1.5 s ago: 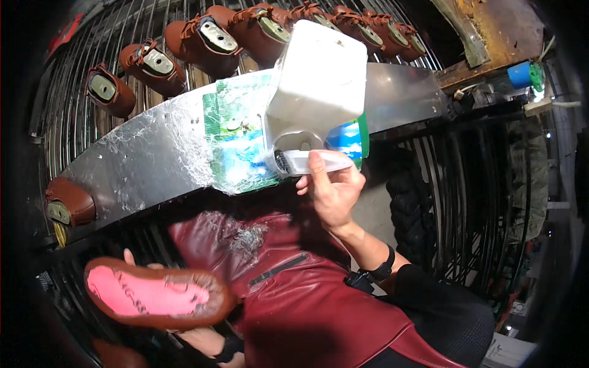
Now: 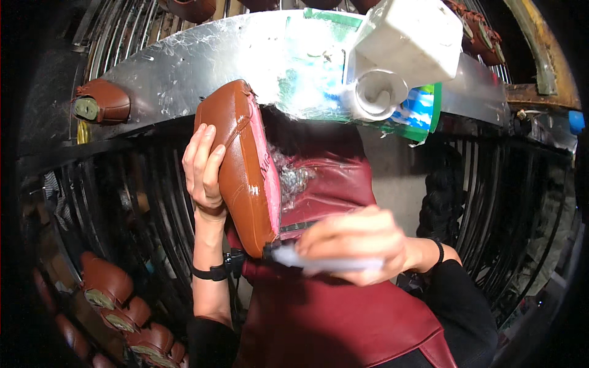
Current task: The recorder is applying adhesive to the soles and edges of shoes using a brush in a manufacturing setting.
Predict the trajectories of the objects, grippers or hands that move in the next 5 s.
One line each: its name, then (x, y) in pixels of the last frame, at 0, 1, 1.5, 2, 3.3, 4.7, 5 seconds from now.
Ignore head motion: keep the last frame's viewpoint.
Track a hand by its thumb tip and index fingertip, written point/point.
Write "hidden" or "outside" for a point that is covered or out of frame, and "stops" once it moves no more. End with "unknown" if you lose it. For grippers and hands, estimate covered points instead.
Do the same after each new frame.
white-handled glue brush: (318, 259) (330, 70) (401, 107) (364, 93) (389, 206) (362, 88) (318, 122)
brown leather shoe: (241, 166) (215, 74) (216, 135) (260, 166) (236, 145) (173, 9) (173, 9)
left hand: (232, 155)/(219, 145) (224, 103)/(203, 51) (202, 173)/(183, 130) (235, 196)/(230, 146) (218, 166)/(230, 133) (150, 92)/(129, 90) (177, 311)/(168, 312)
right hand: (319, 261)/(308, 250) (324, 94)/(312, 62) (404, 102)/(399, 99) (386, 80)/(374, 89) (378, 225)/(361, 214) (396, 75)/(373, 77) (341, 108)/(331, 102)

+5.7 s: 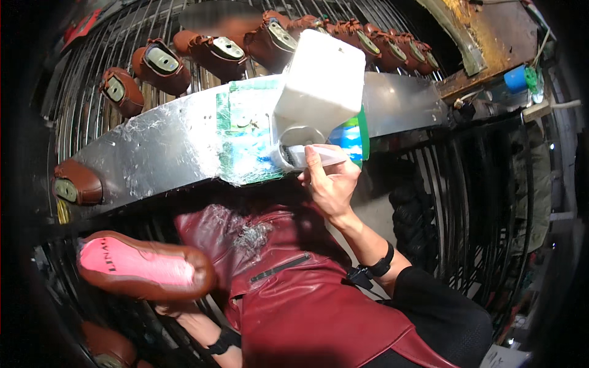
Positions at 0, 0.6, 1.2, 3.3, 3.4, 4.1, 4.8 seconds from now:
white-handled glue brush: (313, 155) (235, 198) (247, 232) (322, 155) (321, 154) (280, 178) (280, 266)
brown leather shoe: (145, 268) (200, 234) (199, 231) (166, 187) (172, 190) (214, 225) (188, 215)
left hand: (185, 218)/(147, 201) (196, 240)/(185, 235) (194, 231)/(183, 224) (164, 217)/(138, 181) (166, 226)/(144, 191) (189, 259)/(184, 219) (155, 219)/(163, 205)
right hand: (307, 150)/(307, 151) (235, 194)/(232, 191) (247, 242)/(242, 230) (324, 146)/(320, 144) (319, 148)/(317, 145) (279, 173)/(277, 172) (277, 273)/(268, 259)

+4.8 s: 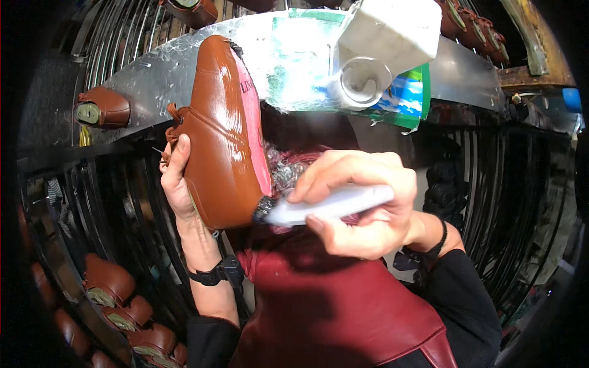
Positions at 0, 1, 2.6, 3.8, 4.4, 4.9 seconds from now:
white-handled glue brush: (322, 205) (286, 59) hidden hidden hidden hidden
brown leather shoe: (221, 136) (221, 130) hidden outside stops
black rubber sole: hidden hidden hidden (452, 184) (487, 92) (485, 16)
black rubber sole: hidden hidden hidden (459, 155) (452, 66) (478, 8)
black rubber sole: hidden hidden hidden (451, 167) (429, 63) (460, 30)
black rubber sole: hidden hidden hidden (439, 185) (472, 87) (491, 59)
left hand: (181, 137)/(193, 123) (184, 156)/(202, 130) (452, 151)/(444, 149) (452, 183)/(432, 154) (435, 103)/(411, 63) (477, 17)/(467, 13)
right hand: (315, 214)/(309, 194) (308, 45)/(300, 33) (395, 260)/(391, 264) (445, 198)/(446, 197) (482, 108)/(494, 116) (490, 34)/(499, 38)

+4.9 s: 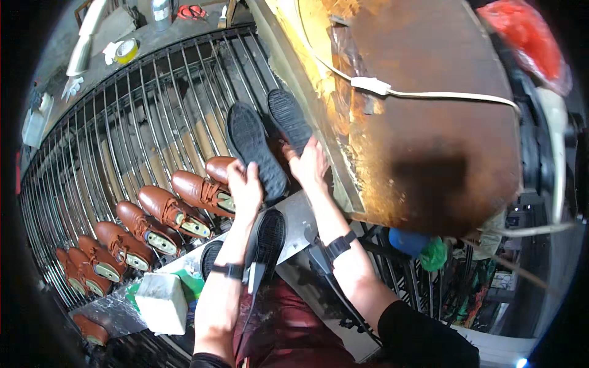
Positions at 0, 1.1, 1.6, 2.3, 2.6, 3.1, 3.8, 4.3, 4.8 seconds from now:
black rubber sole: (256, 150) (305, 138) stops
black rubber sole: (212, 258) (230, 270) (219, 185) hidden hidden hidden (243, 168) stops
black rubber sole: (268, 241) (279, 248) (243, 167) hidden hidden hidden (280, 157) stops
black rubber sole: hidden hidden hidden hidden hidden hidden (296, 330) (225, 283) (250, 270)
black rubber sole: hidden hidden hidden hidden hidden hidden (323, 296) (235, 255) (236, 236)
black rubber sole: hidden hidden hidden hidden hidden hidden hidden (235, 327) (233, 314)
black rubber sole: hidden hidden hidden hidden hidden hidden (277, 305) (222, 263) hidden
black rubber sole: hidden hidden hidden hidden hidden hidden (295, 279) (220, 330) (217, 318)
left hand: (256, 169)/(245, 165) (230, 287)/(218, 284) (209, 177)/(208, 181) (296, 287)/(294, 290) (315, 257)/(309, 258) (309, 270)/(307, 269) (292, 334)/(290, 322) (237, 354)/(228, 350) (231, 347)/(221, 341)
right hand: (295, 152)/(317, 139) (265, 274)/(279, 259) (261, 194)/(262, 156) (317, 298)/(314, 301) (324, 271)/(311, 275) (319, 283)/(315, 279) (325, 338)/(321, 322) (253, 297)/(254, 283) (268, 284)/(255, 283)

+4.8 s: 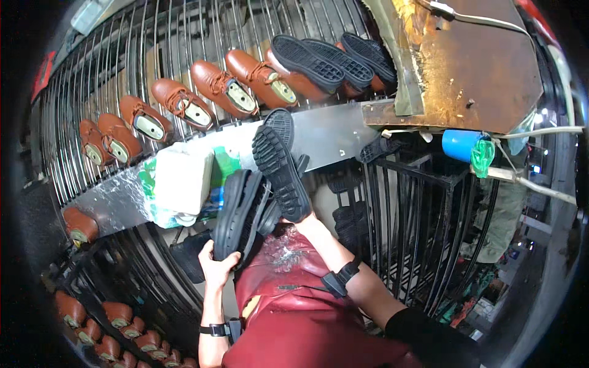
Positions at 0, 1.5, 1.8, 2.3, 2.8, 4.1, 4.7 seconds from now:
black rubber sole: (281, 173) (303, 226) (328, 161) (332, 140) (248, 55) (266, 62) (266, 62)
black rubber sole: (279, 131) (302, 146) (287, 128) (285, 145) (218, 76) (228, 74) (228, 74)
black rubber sole: (250, 216) (262, 150) (262, 150) (262, 150) (262, 150) (149, 112) (142, 111)
black rubber sole: hidden (288, 240) (316, 169) (322, 155) (328, 134) (179, 95) (177, 95)
black rubber sole: (233, 213) (229, 167) (229, 167) (229, 167) (229, 167) (229, 167) (240, 171)
black rubber sole: hidden (304, 247) (318, 171) (314, 157) (316, 134) (316, 134) (314, 146)
left hand: (237, 254)/(227, 245) (277, 252)/(257, 211) (304, 136)/(274, 118) (278, 170)/(267, 169) (212, 77)/(199, 88) (147, 118)/(140, 130) (252, 195)/(235, 190)
right hand: (297, 192)/(281, 190) (320, 255)/(298, 188) (334, 174)/(328, 167) (314, 163)/(343, 158) (261, 85)/(265, 62) (202, 131)/(220, 94) (309, 162)/(314, 162)

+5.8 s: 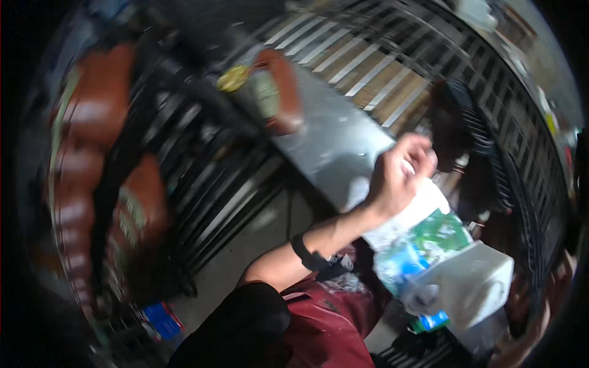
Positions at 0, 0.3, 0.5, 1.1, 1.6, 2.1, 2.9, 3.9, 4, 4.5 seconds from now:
white-handled glue brush: hidden hidden hidden (415, 305) (406, 332) (382, 285) (377, 281) (340, 357) (335, 360) (377, 307)
brown leather shoe: hidden hidden (136, 194) (186, 209) (331, 274) (327, 261) (329, 263) (336, 274) stops
left hand: (431, 159)/(426, 145) (237, 220)/(220, 205) (117, 178)/(109, 176) (170, 228)/(178, 205) (308, 313)/(301, 292) (319, 254)/(323, 253) (321, 253)/(328, 251) (339, 261)/(352, 244) stops
right hand: (544, 273)/(556, 250) (464, 350)/(476, 339) (418, 334)/(429, 333) (418, 302)/(425, 301) (404, 328)/(408, 329) (381, 284)/(381, 280) (375, 281)/(375, 276) (329, 356)/(339, 350) (327, 359)/(336, 353) (388, 307)/(379, 306)

